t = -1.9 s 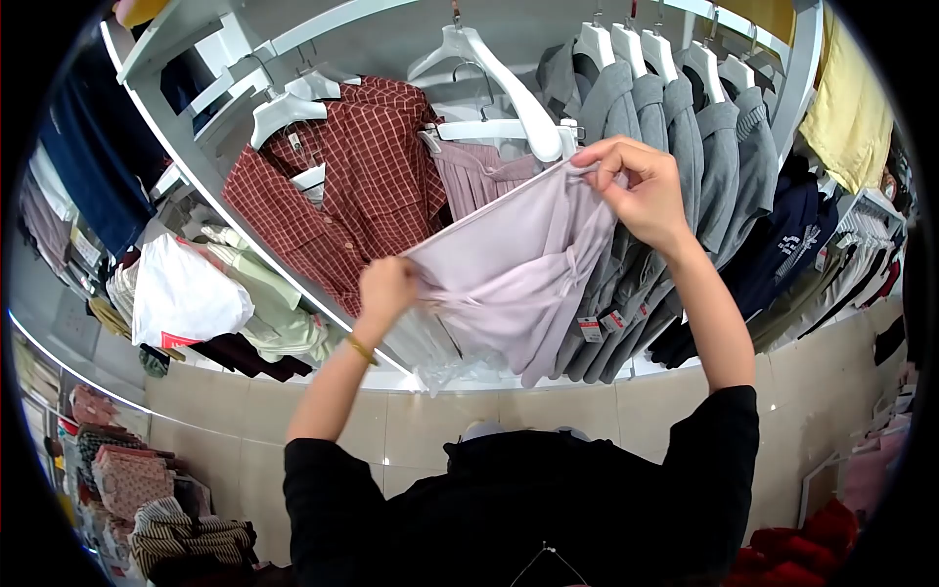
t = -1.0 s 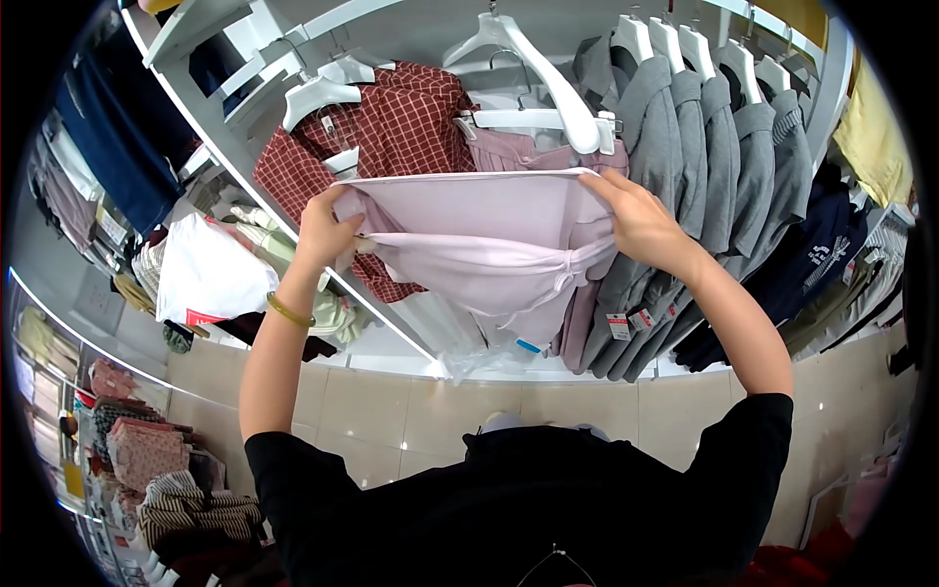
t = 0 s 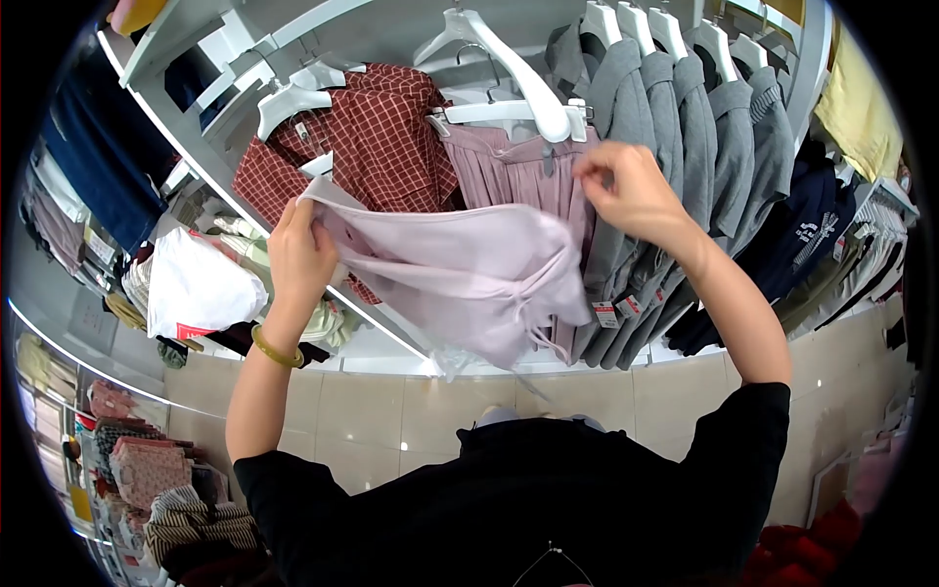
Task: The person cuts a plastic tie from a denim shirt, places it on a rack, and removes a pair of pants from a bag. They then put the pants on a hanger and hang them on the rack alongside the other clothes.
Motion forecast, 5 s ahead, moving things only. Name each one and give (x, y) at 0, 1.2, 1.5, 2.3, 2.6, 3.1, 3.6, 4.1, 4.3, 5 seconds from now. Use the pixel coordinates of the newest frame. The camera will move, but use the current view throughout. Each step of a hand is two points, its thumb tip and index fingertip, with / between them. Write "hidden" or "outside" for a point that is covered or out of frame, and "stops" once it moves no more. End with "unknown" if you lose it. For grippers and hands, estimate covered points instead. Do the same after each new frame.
light pink top: (469, 279) (413, 354) (407, 336) (411, 355) (419, 351) (417, 343) (425, 353) (430, 350) (421, 352) (435, 353)
mauve pants on clip hanger: (521, 179) (521, 179) (521, 179) (521, 179) (521, 179) (533, 215) (529, 221) (515, 224) (507, 226) (550, 226)
white shirt hanger: (481, 38) (487, 22) stops
left hand: (315, 225)/(320, 204) (331, 322)/(335, 294) (334, 321)/(338, 293) (335, 323)/(340, 302) (343, 322)/(348, 296) (350, 318)/(356, 298) (354, 322)/(365, 291) (358, 331)/(369, 302) (353, 336)/(363, 306) (371, 325)/(384, 298)
right hand: (593, 179)/(584, 172) (575, 69)/(573, 53) (575, 65)/(562, 42) (557, 105)/(562, 94) (557, 109)/(560, 98) (558, 121)/(556, 114) (543, 139)/(541, 132) (499, 144)/(505, 145) (494, 145)/(499, 144) (549, 138)/(557, 140)

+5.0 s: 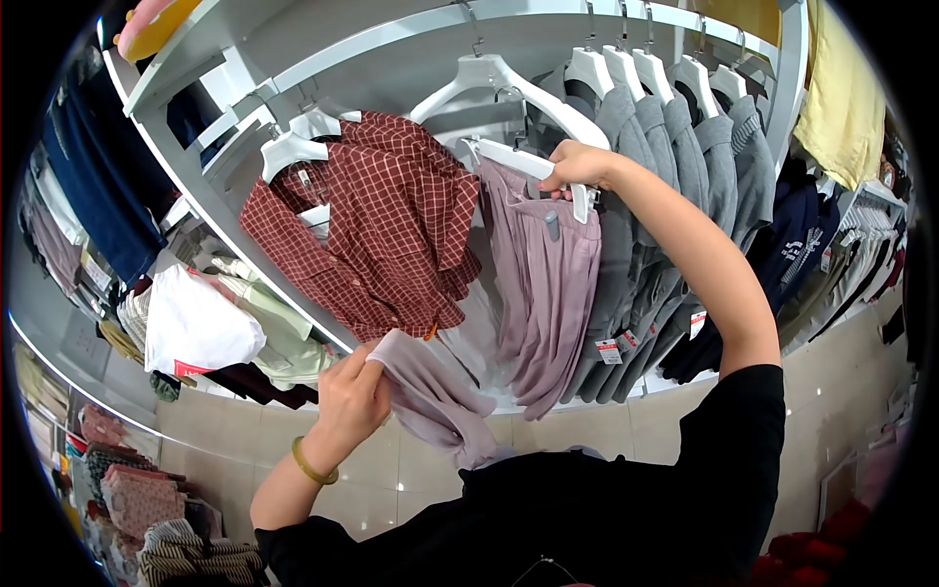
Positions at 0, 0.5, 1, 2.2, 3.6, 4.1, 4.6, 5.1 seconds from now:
light pink top: (437, 399) (437, 388) (440, 388) (503, 235) (492, 230) (451, 232) (428, 249) (442, 255)
mauve pants on clip hanger: (543, 279) (538, 253) (567, 293) (626, 394) (550, 348) (523, 315) (512, 286) (475, 236)
white shirt hanger: (489, 73) (489, 73) (489, 73) (499, 85) (516, 85) stops
left hand: (375, 374)/(388, 348) (371, 370)/(384, 346) (408, 359)/(410, 337) (488, 107)/(464, 95) (528, 114)/(538, 103) (461, 132)/(473, 142) (465, 153)/(476, 164) (464, 154)/(473, 166)
right hand: (539, 189)/(547, 190) (530, 164)/(540, 166) (604, 256)/(611, 256) (686, 415)/(688, 402) (580, 353)/(593, 347) (584, 310)/(603, 301) (560, 247)/(580, 251) (503, 194)/(514, 175)

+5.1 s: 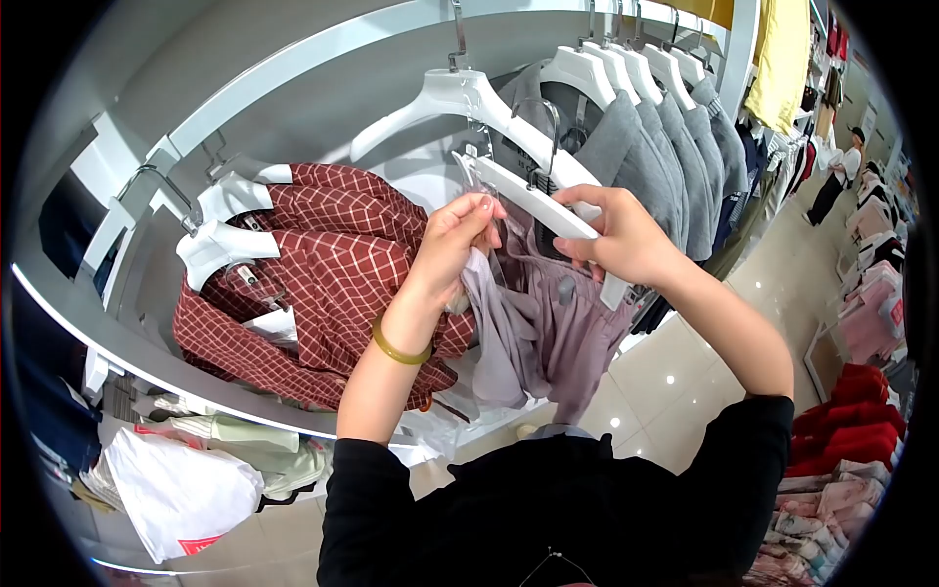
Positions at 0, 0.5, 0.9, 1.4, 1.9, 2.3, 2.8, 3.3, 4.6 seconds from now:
light pink top: (499, 338) (488, 322) (487, 323) (491, 317) (465, 300) (453, 259) (444, 206) (464, 213) (454, 218)
mauve pants on clip hanger: (569, 316) (557, 289) (556, 293) (540, 282) (564, 276) (619, 282) (620, 276) (601, 265) (532, 263)
white shirt hanger: (467, 97) (467, 97) (467, 97) (456, 90) (472, 88) (505, 88) (502, 91) (500, 92) (491, 96)
left hand: (486, 201)/(501, 215) (487, 199)/(502, 214) (479, 207)/(490, 212) (460, 250)/(465, 222) (421, 216)/(426, 211) (402, 186)/(401, 183) (401, 142)/(407, 113) (447, 132)/(442, 111) (453, 125)/(449, 113)
right hand: (565, 249)/(559, 218) (547, 226)/(532, 187) (549, 229)/(530, 191) (511, 197)/(530, 126) (575, 204)/(571, 137) (628, 202)/(616, 140) (627, 202)/(617, 146) (617, 209)/(607, 158) (501, 143)/(501, 135)

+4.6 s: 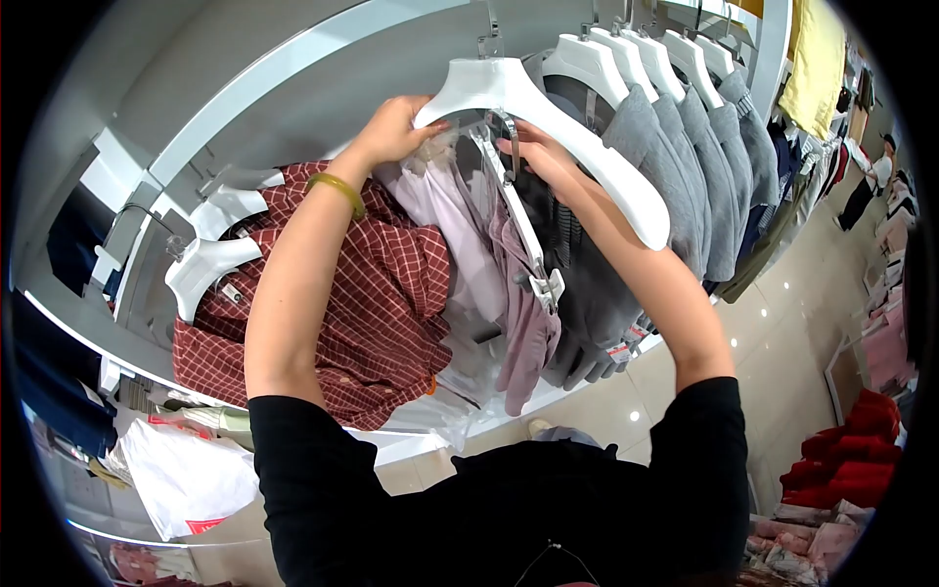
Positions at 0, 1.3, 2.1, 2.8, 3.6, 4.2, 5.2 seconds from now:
light pink top: (448, 227) (441, 189) (501, 152) (482, 144) (506, 150) (514, 150) (485, 170)
left hand: (445, 127)/(442, 113) (417, 114)/(431, 90) (403, 104)/(414, 76) (420, 130)/(413, 103) (408, 121)/(413, 120) (378, 112)/(379, 108) (482, 223)/(438, 210)
right hand: (499, 144)/(503, 134) (488, 230)/(476, 224) (639, 241)/(645, 223) (588, 169)/(589, 106) (626, 174)/(620, 124) (616, 183)/(625, 131) (568, 305)/(593, 288)

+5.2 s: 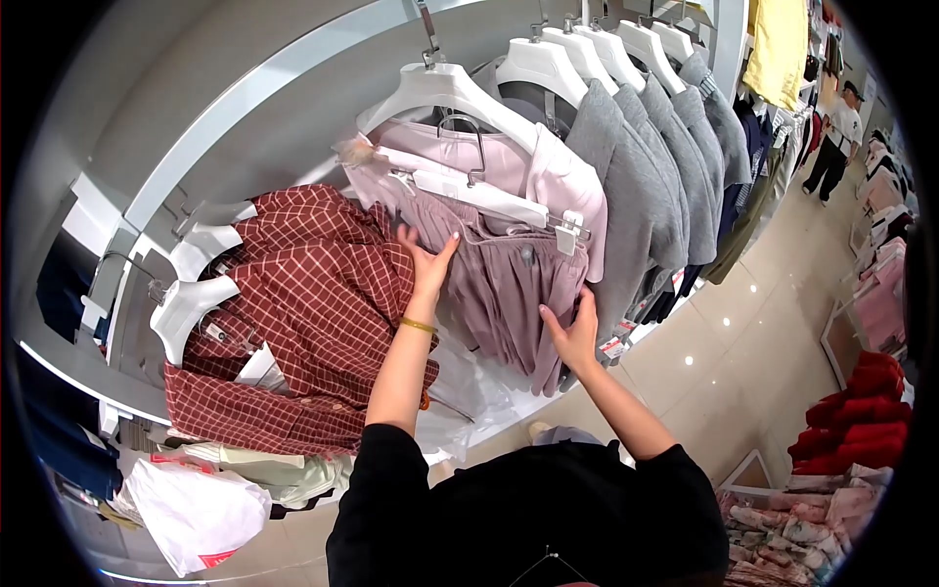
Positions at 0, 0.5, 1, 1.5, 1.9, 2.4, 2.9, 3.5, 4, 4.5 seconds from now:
light pink top: (499, 161) (499, 161) (499, 161) (499, 161) (499, 161) (499, 161) (499, 161) (499, 161) (548, 338) (480, 376)
mauve pants on clip hanger: (506, 286) (541, 298) (547, 309) (555, 316) (568, 316) (549, 333) (547, 331) (548, 352) (477, 213) (479, 267)
left hand: (454, 235)/(411, 226) (471, 306)/(478, 296) (514, 365)/(524, 345) (542, 459)/(563, 420) (535, 409)/(531, 392) (537, 419)/(536, 390) (515, 422)/(518, 372) (497, 227)/(498, 194) (494, 300)/(496, 260) (486, 331)/(494, 319)
right hand: (547, 308)/(571, 288) (567, 363)/(569, 334) (526, 410)/(526, 364) (545, 424)/(536, 416) (576, 404)/(567, 390) (543, 442)/(546, 391) (561, 429)/(570, 381) (595, 322)/(612, 241) (510, 249)/(494, 184) (524, 257)/(496, 210)

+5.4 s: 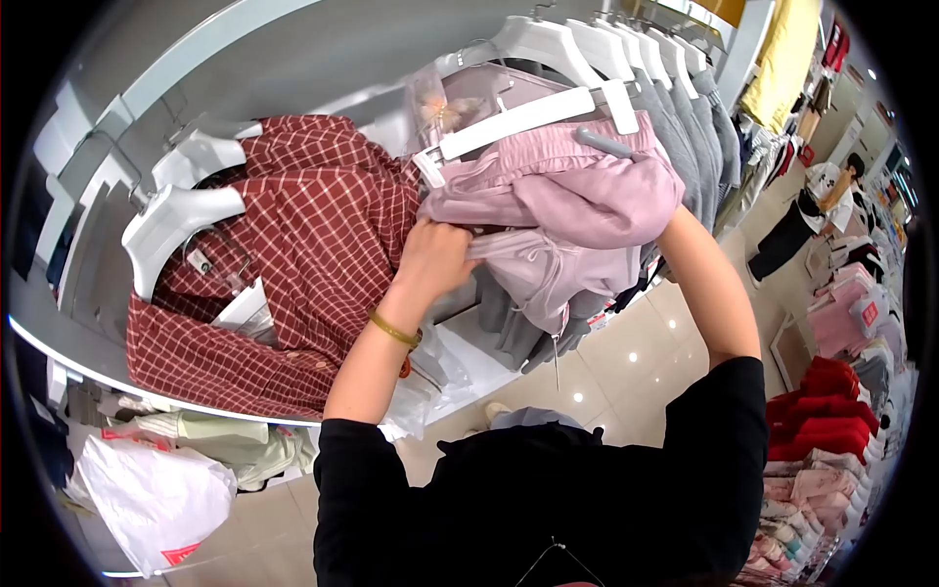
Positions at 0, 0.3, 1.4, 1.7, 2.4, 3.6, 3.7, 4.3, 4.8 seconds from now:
light pink top: (543, 271) (513, 273) (533, 270) (521, 280) (503, 278) (569, 255) (558, 244) (570, 221) (560, 194)
mauve pants on clip hanger: (565, 183) (539, 175) (524, 189) (514, 220) (517, 204) (523, 194) (519, 184) (532, 311) (532, 311)
left hand: (479, 260)/(463, 250) (441, 235)/(439, 230) (428, 254)/(427, 248) (429, 254)/(430, 246) (432, 249)/(427, 236) (517, 261)/(523, 232) (490, 236)/(491, 203) (474, 209)/(479, 169) (459, 156)/(464, 145)
right hand: (556, 163)/(537, 123) (544, 153)/(521, 120) (587, 177)/(570, 152) (636, 200)/(608, 155) (600, 200)/(613, 180) (570, 184)/(564, 163) (571, 178)/(566, 159) (601, 192)/(603, 121) (611, 142)/(631, 128)

